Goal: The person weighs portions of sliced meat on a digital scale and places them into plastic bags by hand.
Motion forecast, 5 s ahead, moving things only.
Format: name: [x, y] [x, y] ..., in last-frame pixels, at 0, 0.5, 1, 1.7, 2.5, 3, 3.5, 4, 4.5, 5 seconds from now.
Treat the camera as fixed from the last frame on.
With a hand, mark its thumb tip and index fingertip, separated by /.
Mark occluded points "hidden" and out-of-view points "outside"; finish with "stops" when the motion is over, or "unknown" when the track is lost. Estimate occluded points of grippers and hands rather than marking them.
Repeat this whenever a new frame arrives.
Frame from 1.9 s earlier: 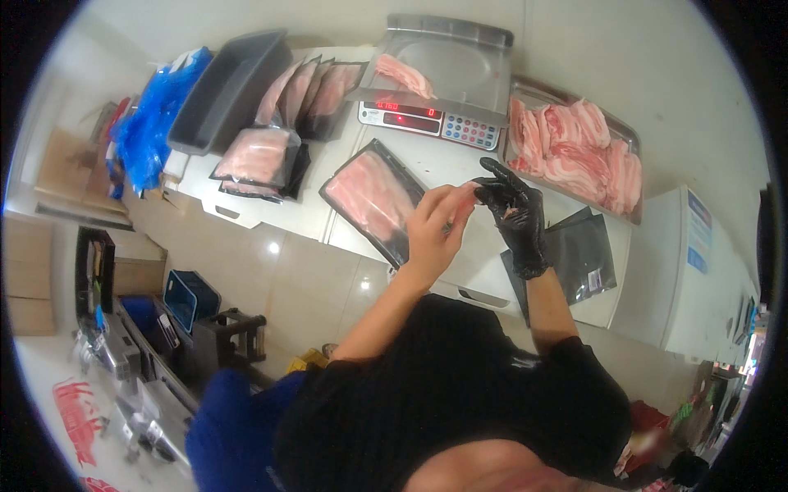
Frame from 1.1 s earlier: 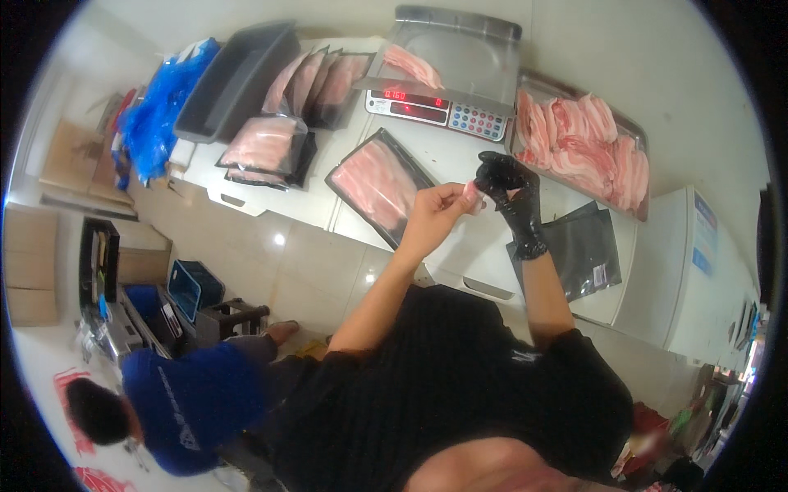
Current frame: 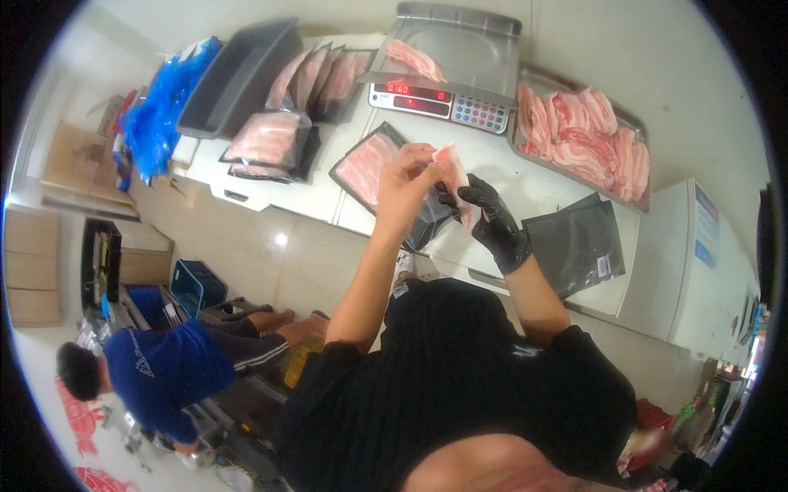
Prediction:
black-edged plastic bag of meat slices: [376, 177] [376, 177] [376, 177] [383, 169] [387, 157] [397, 179] [395, 175] [388, 174] [393, 179] [393, 179]
pork belly slice: [457, 186] [472, 199] [482, 233] [419, 208] hidden hidden hidden hidden hidden hidden
left hand: [441, 166]/[443, 161] [442, 179]/[445, 182] [446, 184]/[443, 192] [435, 224]/[433, 222] [402, 179]/[395, 178] [385, 160]/[387, 149] [367, 160]/[370, 151] [344, 185]/[344, 179] stops
right hand: [466, 202]/[450, 175] [487, 194]/[460, 185] [498, 239]/[478, 213] [423, 216]/[420, 210] [398, 212]/[406, 194] [397, 228]/[409, 205] [399, 202]/[411, 177] [372, 185]/[377, 159] [496, 236]/[494, 231] [426, 62]/[439, 51]

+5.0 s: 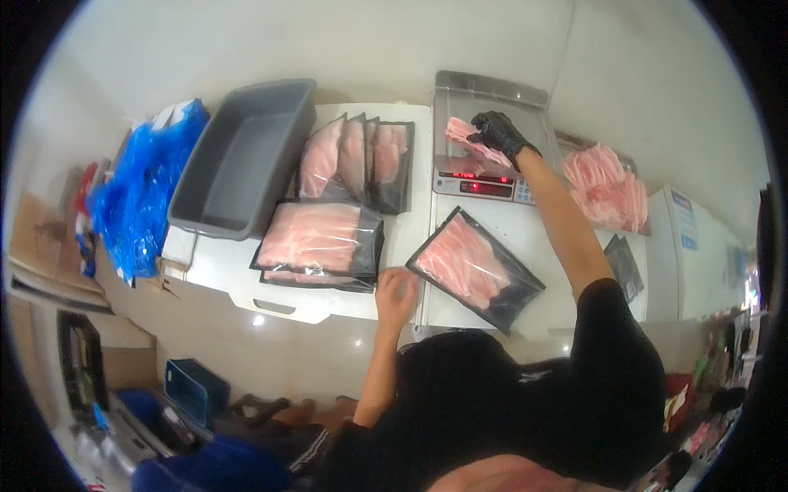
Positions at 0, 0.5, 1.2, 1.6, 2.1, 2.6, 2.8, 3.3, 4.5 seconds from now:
pork belly slice: hidden [483, 141] [520, 194] [535, 253] [551, 274] [550, 276] [552, 276] [549, 275] [547, 271]
left hand: [414, 281]/[410, 277] [419, 280]/[416, 277] [446, 262]/[444, 254] [538, 256]/[539, 247] [548, 280]/[544, 259] [550, 280]/[551, 267] [554, 280]/[551, 272] [548, 278]/[541, 262] [536, 266]/[537, 264]
right hand: [470, 138]/[476, 124] [473, 139]/[478, 127] [525, 199]/[532, 179] [552, 251]/[555, 233] [559, 270]/[554, 257] [559, 275]/[550, 267] [563, 274]/[552, 265] [555, 272]/[547, 268] [563, 268]/[541, 244]

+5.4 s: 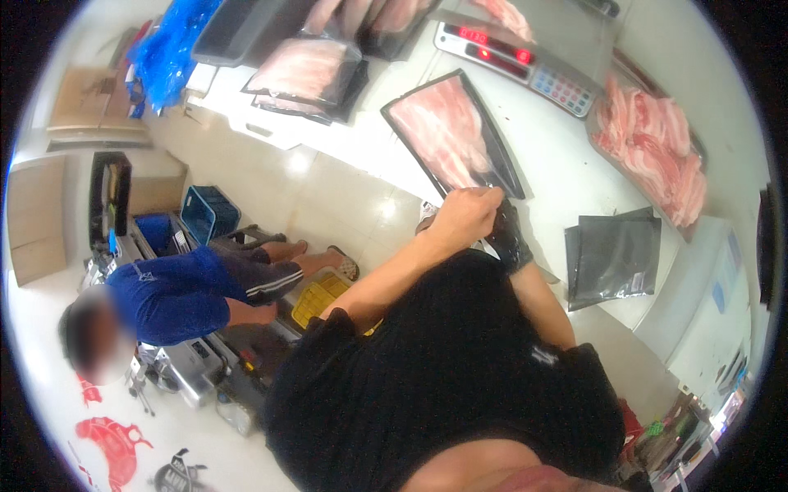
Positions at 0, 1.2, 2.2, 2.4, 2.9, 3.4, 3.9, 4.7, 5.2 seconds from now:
pork belly slice: hidden hidden [523, 23] [523, 22] [531, 3] [487, 112] [527, 161] [537, 179] [533, 178]
left hand: [493, 206]/[488, 204] [410, 142]/[406, 133] [404, 136]/[400, 132] [403, 136]/[400, 133] [401, 134]/[398, 133] [486, 115]/[492, 110] [529, 166]/[537, 155] [537, 182]/[536, 175] [533, 186]/[526, 161]
right hand: [478, 207]/[479, 187] [524, 227]/[524, 221] [516, 14]/[528, 11] [515, 13]/[527, 11] [529, 14]/[538, 16] [504, 132]/[516, 97] [544, 162]/[550, 146] [543, 177]/[546, 163] [553, 174]/[548, 168]

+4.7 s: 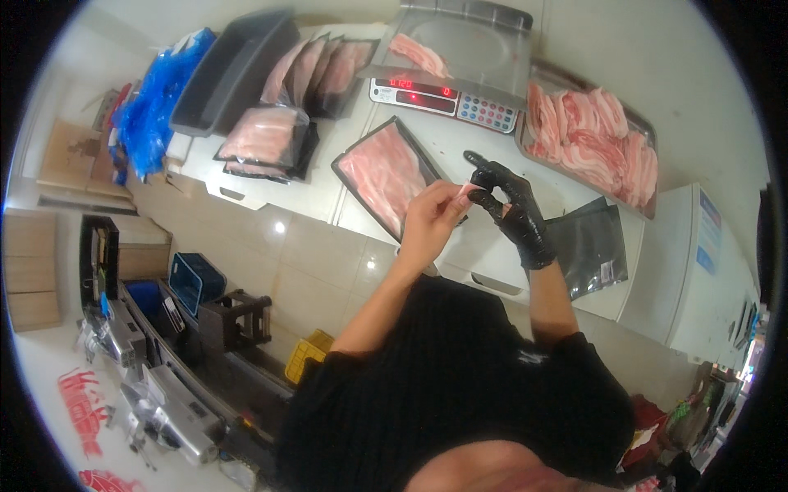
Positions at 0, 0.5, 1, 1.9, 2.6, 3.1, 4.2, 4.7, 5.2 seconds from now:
pork belly slice: [465, 197] [463, 197] [476, 198] [475, 199] [467, 261] [405, 205] hidden hidden hidden
left hand: [466, 199]/[466, 194] [464, 204]/[453, 183] [472, 209]/[475, 194] [466, 177]/[470, 179] [445, 242]/[434, 238] [433, 247]/[432, 243] [376, 193]/[374, 184] [357, 195]/[354, 188] [356, 190]/[352, 188]
right hand: [469, 193]/[470, 180] [480, 188]/[477, 185] [492, 183]/[489, 178] [533, 194]/[477, 173] [476, 266]/[466, 251] [405, 210]/[404, 191] [435, 238]/[439, 227] [466, 75]/[469, 64] [440, 61]/[454, 56]

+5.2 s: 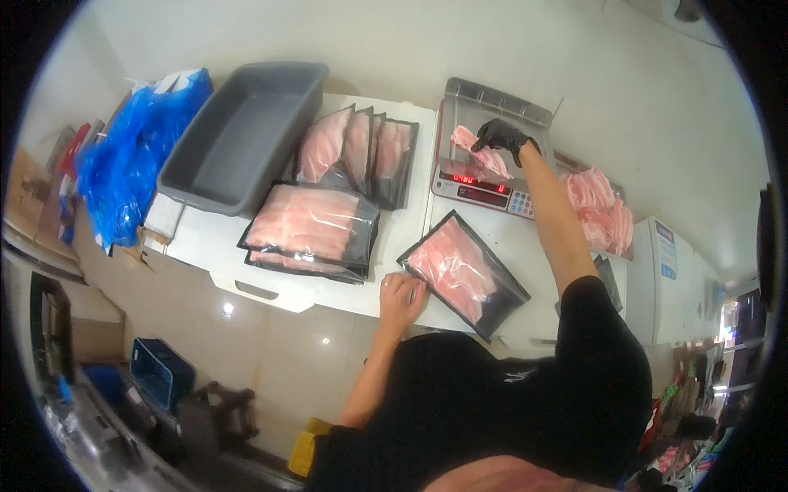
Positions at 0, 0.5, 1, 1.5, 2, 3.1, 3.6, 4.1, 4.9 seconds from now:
pork belly slice: [481, 151] [495, 136] [518, 228] [549, 268] [542, 273] [540, 295] [549, 293] [533, 282] [531, 293]
left hand: [423, 284]/[419, 282] [421, 282]/[419, 281] [517, 248]/[498, 215] [545, 282]/[547, 261] [551, 284]/[545, 267] [533, 304]/[536, 292] [543, 302]/[539, 295] [539, 280]/[536, 273] [520, 286]/[519, 291]
right hand: [477, 152]/[484, 146] [500, 140]/[499, 139] [524, 247]/[523, 229] [555, 266]/[558, 244] [545, 271]/[539, 268] [542, 297]/[539, 288] [553, 299]/[549, 288] [541, 288]/[520, 268] [549, 302]/[525, 275]

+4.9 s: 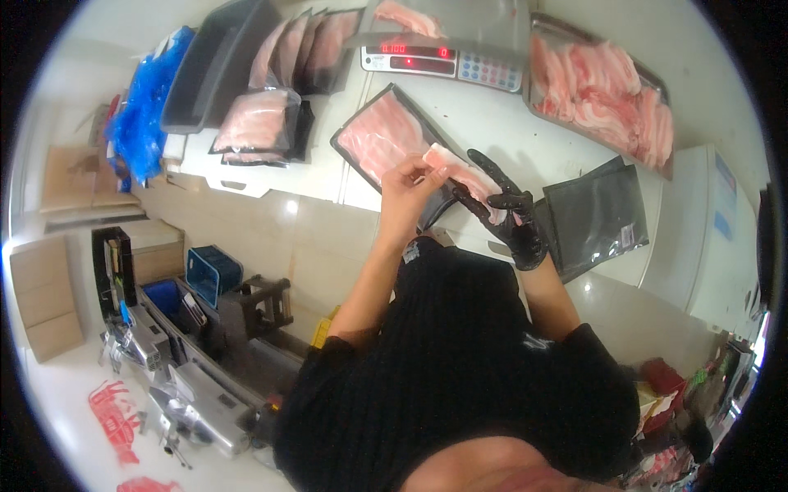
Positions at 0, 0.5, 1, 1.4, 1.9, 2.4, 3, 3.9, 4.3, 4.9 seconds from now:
black-edged plastic bag of meat slices: [390, 144] [397, 150] [388, 144] [402, 154] [405, 154] [397, 149] [382, 146] stops
pork belly slice: [467, 178] [472, 228] [390, 156] hidden hidden hidden hidden hidden hidden hidden
pork belly slice: hidden hidden hidden hidden hidden hidden hidden [419, 15] [432, 5] [440, 92]
left hand: [441, 166]/[442, 173] [448, 215]/[443, 213] [402, 187]/[405, 181] [389, 155]/[387, 146] [392, 163]/[387, 143] [392, 160]/[382, 136] [363, 156]/[351, 143] [365, 155]/[357, 148] [365, 155]/[359, 151] [420, 125]/[418, 102]
right hand: [491, 194]/[471, 156] [480, 238]/[473, 207] [406, 173]/[405, 148] [421, 188]/[423, 156] [439, 191]/[444, 173] [450, 201]/[451, 187] [440, 26]/[448, 11] [417, 18]/[430, 6] [434, 5]/[443, 12] [449, 109]/[459, 110]

